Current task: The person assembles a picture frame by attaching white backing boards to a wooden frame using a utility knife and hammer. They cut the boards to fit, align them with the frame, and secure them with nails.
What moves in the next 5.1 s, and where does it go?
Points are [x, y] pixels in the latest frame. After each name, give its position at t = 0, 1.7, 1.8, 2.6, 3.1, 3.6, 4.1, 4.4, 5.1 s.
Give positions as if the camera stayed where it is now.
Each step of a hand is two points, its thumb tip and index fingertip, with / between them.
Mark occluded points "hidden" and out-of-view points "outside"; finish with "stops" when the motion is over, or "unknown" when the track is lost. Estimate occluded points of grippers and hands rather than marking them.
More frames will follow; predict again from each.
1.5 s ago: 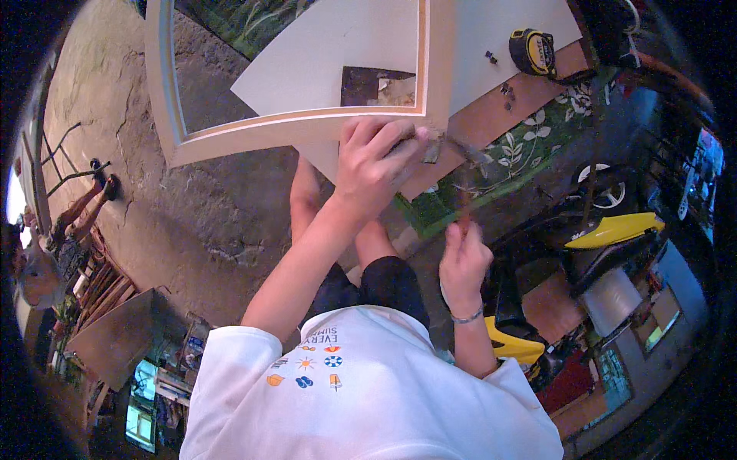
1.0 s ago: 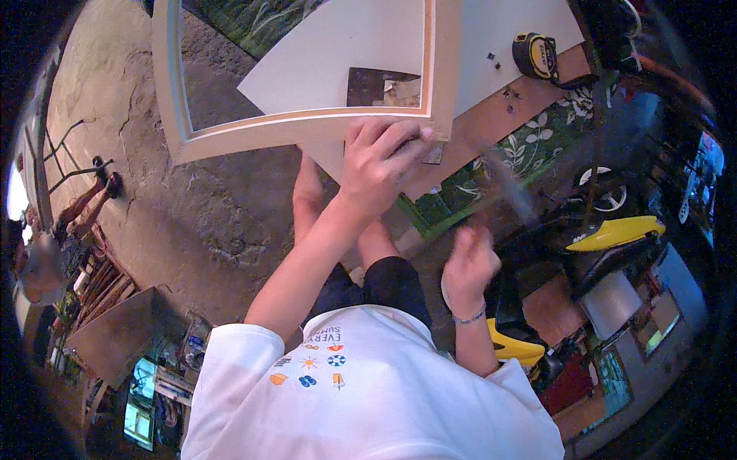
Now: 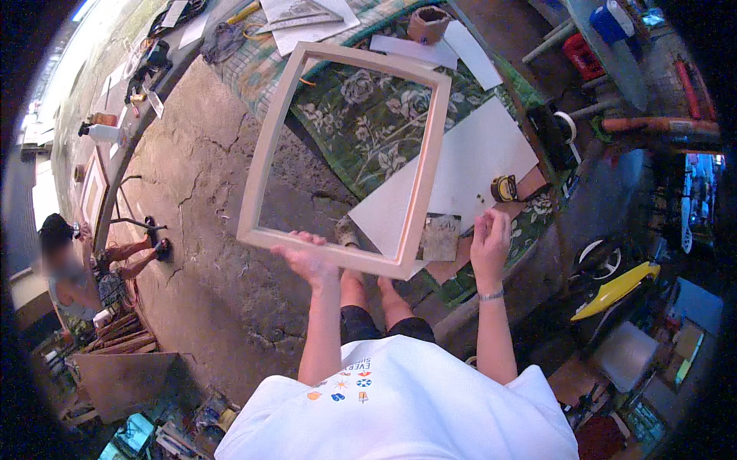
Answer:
light wooden picture frame: [348, 159] [377, 173] [378, 176] [378, 192] [381, 191] [385, 202] stops
small metal V-nail: [479, 197] [479, 197] [479, 197] [479, 197] [484, 200] [444, 259] [443, 272] [445, 271] [441, 237]
left hand: [270, 248]/[296, 234] [418, 259]/[443, 239] [411, 257]/[437, 239] [417, 256]/[438, 239] [419, 253]/[432, 230] [441, 270]/[440, 258] [438, 276]/[436, 270] [439, 276]/[439, 270] [434, 242]/[435, 237]
right hand: [481, 218]/[490, 214] [408, 281]/[408, 286] [465, 267]/[464, 269] [450, 242]/[456, 243] [479, 196]/[483, 196] [440, 271]/[445, 263] [445, 271]/[447, 268] [446, 270]/[449, 268] [488, 276]/[497, 272]

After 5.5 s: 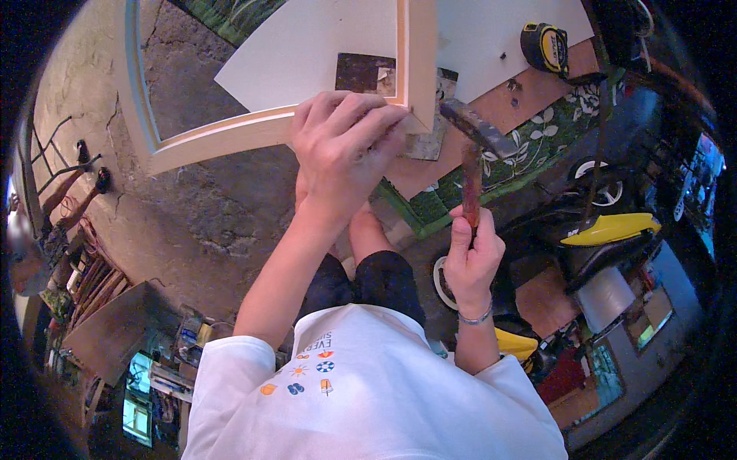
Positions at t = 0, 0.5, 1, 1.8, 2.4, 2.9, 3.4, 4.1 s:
light wooden picture frame: [272, 46] [272, 46] [272, 46] [272, 46] [256, 45] [264, 38] [255, 41] [256, 38]
wooden-handled hammer: [472, 167] [456, 165] [459, 167] [555, 223] [530, 187] [480, 181] [578, 288] [458, 165]
left hand: [394, 125]/[398, 112] [395, 131]/[401, 114] [399, 126]/[403, 113] [335, 150]/[373, 117] [334, 149]/[355, 101] [311, 136]/[267, 116] [311, 138]/[261, 122] [312, 141]/[262, 123]
right hand: [453, 217]/[458, 208] [454, 215]/[456, 210] [453, 218]/[462, 208] [486, 248]/[484, 238] [474, 219]/[474, 217] [455, 215]/[466, 218] [484, 254]/[482, 251] [450, 209]/[458, 218]

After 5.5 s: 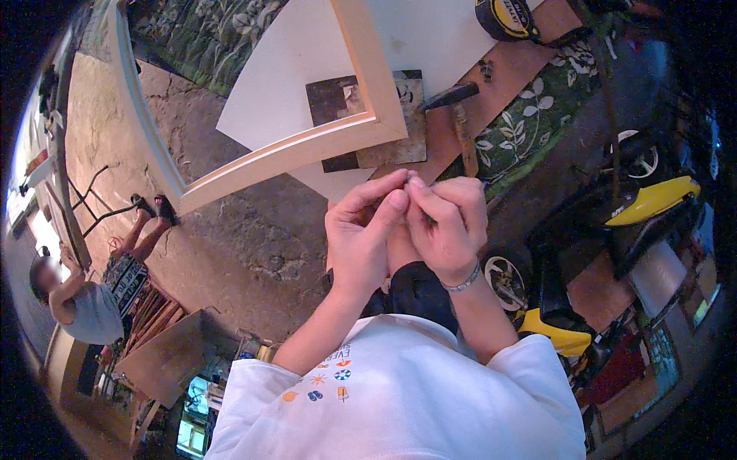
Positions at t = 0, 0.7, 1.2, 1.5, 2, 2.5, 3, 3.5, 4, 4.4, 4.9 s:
light wooden picture frame: [242, 67] [242, 67] [242, 67] [242, 67] [242, 67] [242, 67] [242, 67] [242, 67] [233, 96] [238, 85] [246, 75]
wooden-handled hammer: [463, 129] [463, 129] [464, 131] [473, 133] [496, 151] [470, 184] [468, 174] [489, 189] [454, 178] [493, 174] [532, 174]
small metal V-nail: [409, 176] [412, 195] [397, 140] [402, 133] [404, 131] [403, 131] [405, 131] hidden hidden hidden hidden
left hand: [400, 197]/[402, 173] [403, 204]/[398, 196] [387, 151]/[384, 142] [390, 144]/[391, 133] [392, 145]/[394, 136] [397, 149]/[397, 137] [399, 147]/[398, 136] [378, 163]/[385, 145] [387, 154]/[387, 146] [387, 153]/[384, 145] [490, 89]/[479, 82]
right hand: [406, 197]/[411, 183] [412, 202]/[415, 190] [461, 187]/[482, 171] [480, 186]/[497, 176] [477, 213]/[476, 212] [461, 232]/[471, 231] [469, 230]/[475, 231] [474, 237]/[479, 240] [456, 224]/[466, 230] [477, 225]/[474, 228] [503, 219]/[493, 220]

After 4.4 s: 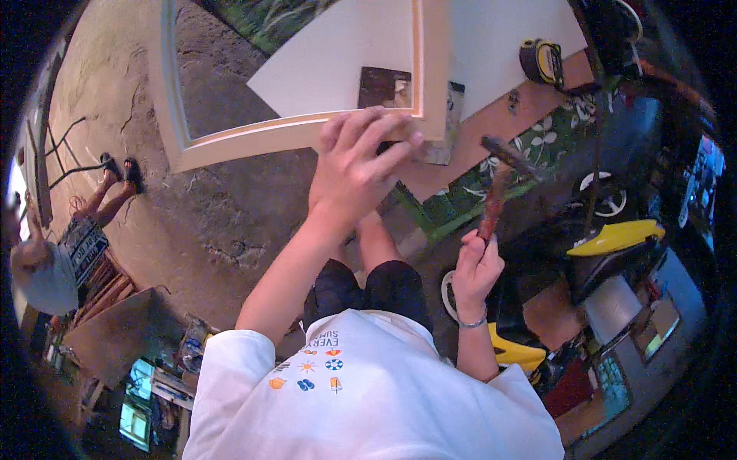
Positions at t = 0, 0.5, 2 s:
light wooden picture frame: [296, 48] [309, 41] [309, 41]
wooden-handled hammer: [497, 191] [525, 196] [470, 182]
left hand: [409, 155]/[411, 147] [507, 118]/[500, 110] [408, 144]/[415, 130]
right hand: [474, 234]/[467, 237] [495, 232]/[482, 232] [454, 230]/[456, 224]

